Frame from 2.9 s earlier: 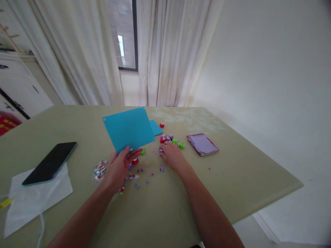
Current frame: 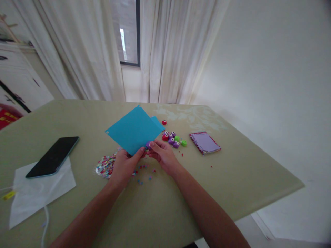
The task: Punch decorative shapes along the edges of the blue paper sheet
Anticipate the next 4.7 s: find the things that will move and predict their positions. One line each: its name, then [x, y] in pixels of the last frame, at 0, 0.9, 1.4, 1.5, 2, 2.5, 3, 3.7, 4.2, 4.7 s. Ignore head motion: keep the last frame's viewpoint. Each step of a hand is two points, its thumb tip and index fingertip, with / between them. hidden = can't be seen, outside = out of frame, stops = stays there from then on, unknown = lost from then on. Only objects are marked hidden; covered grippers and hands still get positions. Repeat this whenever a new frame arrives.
blue paper sheet: [134, 130] [139, 128] [140, 129] [140, 129] [136, 128] [133, 127] [131, 126] [128, 125] [127, 126] [131, 127]
purple craft punch: [148, 146] [146, 148] [145, 148] [145, 148] [145, 148] [146, 161] stops
red craft punch: hidden hidden hidden hidden hidden hidden [163, 146] [152, 144] [154, 146] [150, 147]
left hand: [146, 147]/[144, 152] [147, 145]/[144, 149] [147, 145]/[145, 148] [148, 146]/[145, 148] [146, 144]/[143, 149] [141, 143]/[139, 148] [139, 142]/[137, 148] [137, 141]/[136, 145] [136, 141]/[136, 146] [141, 144]/[139, 148]
right hand: [150, 143]/[149, 147] [147, 145]/[147, 148] [147, 145]/[147, 150] [147, 145]/[147, 150] [146, 145]/[148, 150] [146, 154]/[146, 152] [160, 151]/[159, 146] [152, 143]/[152, 139] [153, 139]/[153, 144] [144, 150]/[145, 148]

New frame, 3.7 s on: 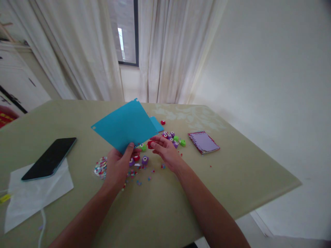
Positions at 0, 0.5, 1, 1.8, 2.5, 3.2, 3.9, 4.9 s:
blue paper sheet: [126, 125] [126, 126] [129, 127] [136, 129] [139, 131] [138, 131] [130, 128] [130, 129]
red craft punch: [151, 145] [153, 146] [148, 147] [150, 146] [149, 147] [149, 147] [152, 156] [152, 157]
purple craft punch: [176, 145] [176, 145] [176, 145] [176, 145] [176, 145] [176, 145] [176, 145] [153, 146]
left hand: [135, 141]/[134, 146] [135, 142]/[134, 146] [140, 144]/[138, 149] [144, 146]/[142, 150] [146, 147]/[144, 150] [146, 149]/[146, 155] [140, 145]/[139, 151] [140, 145]/[137, 150]
right hand: [150, 143]/[151, 140] [152, 139]/[151, 144] [143, 150]/[144, 148] [147, 146]/[148, 146] [146, 145]/[148, 150] [145, 145]/[150, 152] [150, 152]/[151, 152] [148, 150]/[150, 148]

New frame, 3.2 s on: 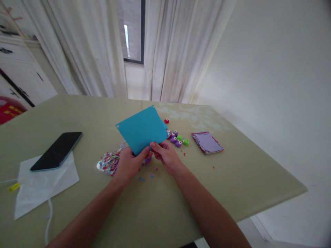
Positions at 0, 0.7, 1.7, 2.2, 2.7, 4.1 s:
blue paper sheet: [143, 129] [135, 126] [135, 126] [135, 126] [134, 126] [140, 129]
red craft punch: [153, 145] [155, 154] stops
purple craft punch: [178, 144] [178, 144] [158, 144] stops
left hand: [150, 147]/[149, 153] [144, 143]/[143, 148] [144, 143]/[141, 148] [145, 142]/[142, 147] [146, 143]/[143, 146] [150, 147]/[148, 148]
right hand: [150, 143]/[153, 150] [153, 150]/[154, 150] [152, 147]/[154, 146] [151, 147]/[151, 142] [150, 149]/[150, 143] [153, 142]/[156, 147]

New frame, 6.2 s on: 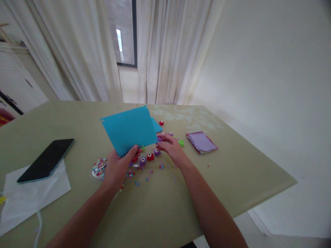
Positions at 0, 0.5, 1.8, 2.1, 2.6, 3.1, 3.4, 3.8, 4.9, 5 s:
purple craft punch: [159, 141] [150, 145] [147, 148] [148, 146] [149, 147] [149, 147] [148, 147] [155, 146] [161, 150] [161, 150]
green craft punch: [173, 140] [173, 140] [173, 140] [173, 140] [173, 140] [173, 140] [173, 140] [173, 140] [169, 136] [162, 140]
right hand: [156, 142]/[156, 137] [147, 148]/[149, 144] [147, 145]/[148, 148] [148, 144]/[149, 147] [147, 145]/[148, 149] [147, 144]/[149, 150] [146, 146]/[148, 151] [150, 146]/[153, 145] [165, 137]/[166, 133] [159, 142]/[159, 138]

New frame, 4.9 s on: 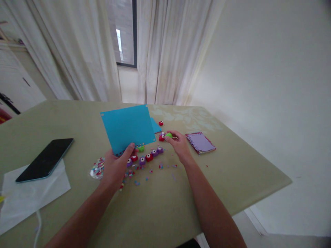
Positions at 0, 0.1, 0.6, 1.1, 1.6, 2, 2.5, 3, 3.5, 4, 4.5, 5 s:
blue paper sheet: [128, 128] [127, 128] [128, 129] [128, 128] [126, 129] [126, 129] [131, 131] [132, 132] [133, 132] [133, 133] [129, 131] [134, 131]
green craft punch: [169, 136] [161, 140] [149, 147] [148, 147] [149, 143] [150, 143] [151, 143] [151, 145] [152, 146] [152, 145] [155, 144] [167, 146]
left hand: [135, 144]/[133, 148] [134, 143]/[133, 147] [137, 145]/[135, 147] [138, 145]/[135, 146] [139, 146]/[137, 148] [139, 146]/[136, 149] [142, 148]/[139, 149] [142, 148]/[139, 148] [142, 148]/[140, 147] [143, 148]/[141, 146] [141, 146]/[138, 150] [135, 145]/[135, 150]
right hand: [164, 137]/[166, 133] [159, 142]/[159, 138] [148, 148]/[147, 144] [148, 148]/[147, 144] [150, 144]/[150, 141] [152, 143]/[152, 141] [150, 142]/[151, 144] [149, 143]/[150, 147] [149, 143]/[152, 147] [149, 142]/[151, 147] [150, 145]/[152, 143] [161, 147]/[163, 145]

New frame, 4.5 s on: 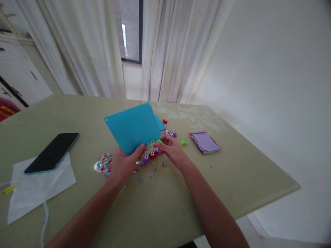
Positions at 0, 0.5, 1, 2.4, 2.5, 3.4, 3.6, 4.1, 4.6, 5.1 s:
green craft punch: [159, 142] [171, 144] [167, 149] stops
green craft punch: [184, 143] [184, 142] [183, 142] [153, 145] [153, 144] [157, 142] stops
right hand: [155, 143]/[156, 142] [164, 145]/[167, 143] [180, 145]/[181, 139] [152, 147]/[151, 138] [153, 146]/[152, 138] [156, 140]/[156, 140] [156, 140]/[156, 140] stops

